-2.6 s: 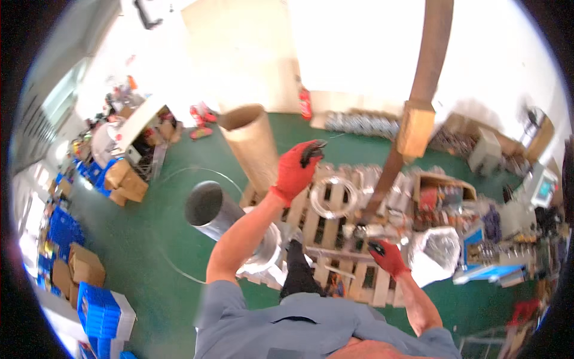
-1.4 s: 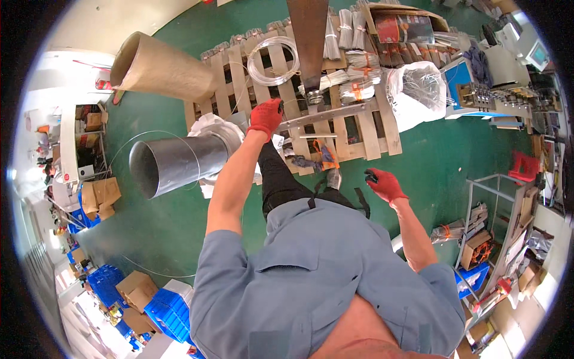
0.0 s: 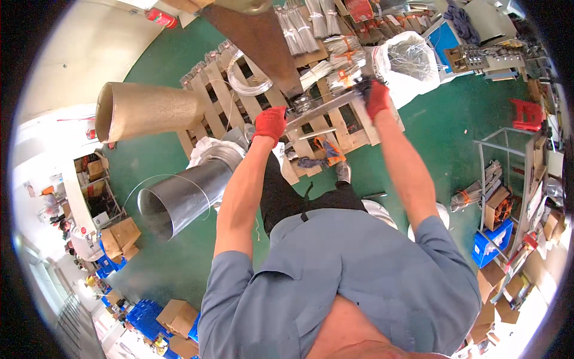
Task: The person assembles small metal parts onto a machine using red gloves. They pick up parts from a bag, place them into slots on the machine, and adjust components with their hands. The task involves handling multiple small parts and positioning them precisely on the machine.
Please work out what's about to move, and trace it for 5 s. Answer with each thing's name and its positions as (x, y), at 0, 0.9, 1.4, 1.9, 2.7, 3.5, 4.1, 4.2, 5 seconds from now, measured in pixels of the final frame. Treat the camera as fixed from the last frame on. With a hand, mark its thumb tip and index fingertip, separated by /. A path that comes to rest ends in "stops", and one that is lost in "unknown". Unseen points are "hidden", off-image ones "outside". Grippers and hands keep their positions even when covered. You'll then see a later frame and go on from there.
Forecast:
long thin metal wire: (321, 101) (429, 101) (488, 121) (487, 100) (516, 113) (543, 135) stops
black and orange pliers: hidden hidden hidden (530, 174) (530, 174) (529, 181) (550, 150) stops
left hand: (284, 118)/(280, 112) (280, 103)/(276, 106) (409, 121)/(410, 97) (470, 103)/(471, 98) (514, 113)/(512, 115) (543, 136)/(542, 138) stops
right hand: (369, 85)/(367, 81) (518, 122)/(515, 116) (519, 135)/(515, 128) (502, 104)/(501, 100) (513, 152)/(512, 149) (524, 175)/(522, 181) (545, 159)/(541, 151) stops

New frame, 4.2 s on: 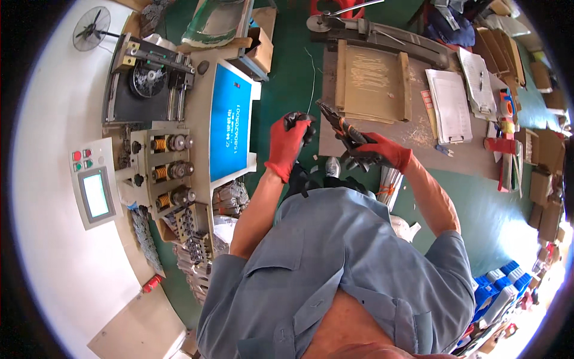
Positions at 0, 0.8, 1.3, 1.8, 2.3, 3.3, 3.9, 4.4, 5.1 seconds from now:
long thin metal wire: (309, 110) (307, 122) (311, 122) (331, 126) (310, 183) (271, 279) (237, 337) (233, 338) (200, 255)
black and orange pliers: (341, 127) (334, 130) (337, 130) (363, 130) (414, 155) hidden hidden hidden hidden
left hand: (306, 120)/(311, 122) (308, 124)/(309, 129) (312, 125)/(314, 130) (326, 130)/(329, 131) (291, 132)/(295, 131) (259, 176)/(261, 173) (215, 292)/(215, 285) (217, 313)/(217, 306) (199, 255)/(191, 249)
right hand: (357, 151)/(346, 138) (352, 152)/(342, 132) (353, 153)/(345, 132) (370, 149)/(367, 130) (403, 167)/(413, 160) (379, 72)/(382, 75) (193, 269)/(186, 262) (190, 277)/(184, 273) (195, 247)/(197, 249)

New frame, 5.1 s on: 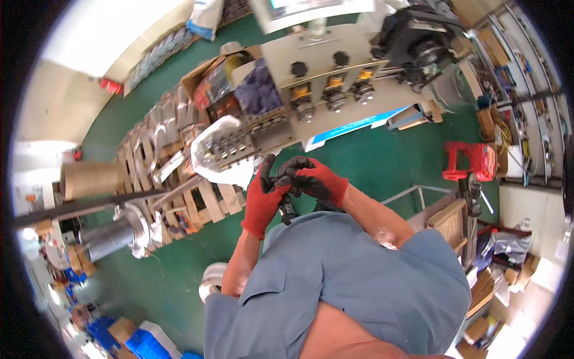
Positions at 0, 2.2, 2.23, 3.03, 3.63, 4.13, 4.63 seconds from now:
long thin metal wire: (280, 178) (295, 133) (294, 133) (267, 160) (194, 188) (162, 190) (149, 203)
left hand: (288, 180)/(272, 158) (351, 113)/(350, 111) (351, 112)/(350, 109) (339, 133)/(337, 133) (228, 186)/(226, 186) (194, 188)/(191, 179) (136, 207)/(130, 204)
right hand: (293, 169)/(285, 169) (388, 78)/(387, 76) (385, 75)/(384, 73) (333, 72)/(330, 67) (333, 98)/(332, 92) (374, 101)/(375, 96) (408, 139)/(411, 131)

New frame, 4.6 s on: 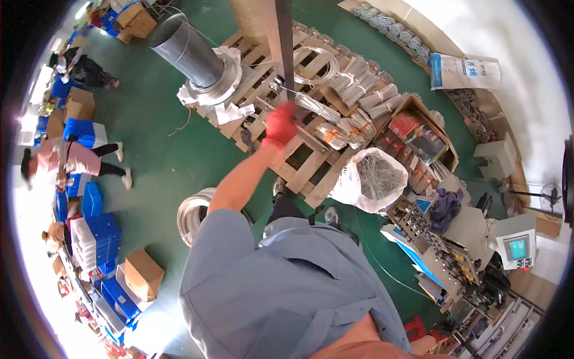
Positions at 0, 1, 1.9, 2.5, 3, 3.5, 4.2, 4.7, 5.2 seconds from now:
long thin metal wire: (309, 135) (214, 46) (320, 122) (331, 142) (350, 157) (356, 161) (372, 169) (372, 169) (363, 163)
left hand: (297, 117)/(294, 104) (175, 41)/(174, 37) (129, 64)/(120, 63) (310, 144)/(315, 124) (338, 152)/(347, 151) (331, 148)/(342, 147) (339, 144)/(346, 144) (334, 135)/(339, 135) (326, 128)/(331, 128)
right hand: (448, 317)/(450, 314) (454, 289)/(458, 278) (359, 177)/(360, 171) (352, 161)/(355, 157) (363, 168)/(364, 164) (375, 178)/(379, 178) (398, 197)/(400, 194) (400, 204)/(401, 202) (391, 204)/(392, 198)

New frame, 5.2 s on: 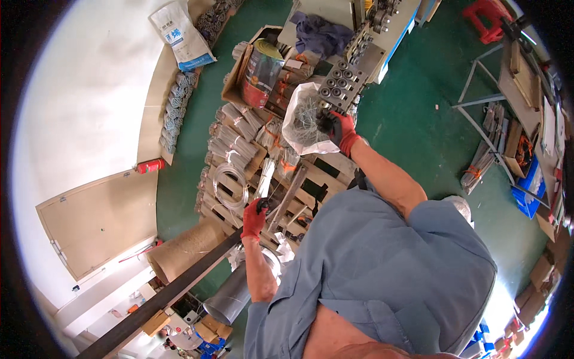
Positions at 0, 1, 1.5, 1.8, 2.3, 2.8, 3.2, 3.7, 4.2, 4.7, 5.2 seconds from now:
long thin metal wire: (291, 162) (288, 169) (290, 166) (301, 151) (305, 143) (307, 137) (303, 135) (308, 136) (310, 134) (314, 127) (312, 131)
left hand: (265, 207)/(265, 200) (264, 207)/(263, 201) (268, 202)/(266, 195) (291, 178)/(283, 165) (300, 156)/(299, 152) (301, 146)/(301, 142) (297, 144)/(298, 140) (305, 148)/(307, 144) (305, 144)/(307, 141) (312, 131)/(311, 129) (318, 121)/(315, 117)
right hand: (332, 109)/(325, 109) (318, 119)/(317, 118) (319, 116)/(319, 115) (322, 116)/(321, 116) (317, 120)/(318, 120) (316, 123)/(315, 122) (315, 124)/(312, 123) (318, 122)/(316, 122) (320, 120)/(320, 120) (321, 129)/(320, 127) (306, 145)/(306, 148)

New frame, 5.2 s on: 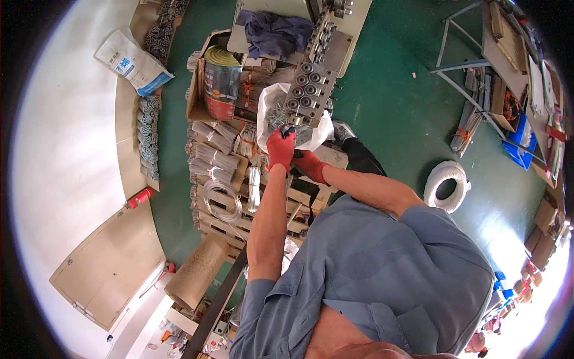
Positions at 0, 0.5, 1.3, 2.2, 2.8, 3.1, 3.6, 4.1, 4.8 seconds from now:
long thin metal wire: (289, 144) (291, 140) (290, 149) (287, 136) (280, 141) (287, 148) (290, 142) (294, 140) (253, 170)
left hand: (293, 132)/(289, 127) (293, 134)/(286, 128) (293, 162)/(293, 155) (292, 133)/(286, 130) (284, 142)/(278, 134) (288, 160)/(288, 151) (290, 151)/(289, 144) (305, 154)/(293, 145) (361, 186)/(354, 183)
right hand: (286, 159)/(287, 161) (290, 150)/(288, 150) (292, 136)/(292, 133) (297, 160)/(294, 157) (284, 151)/(281, 149) (291, 138)/(291, 137) (313, 136)/(309, 135) outside outside

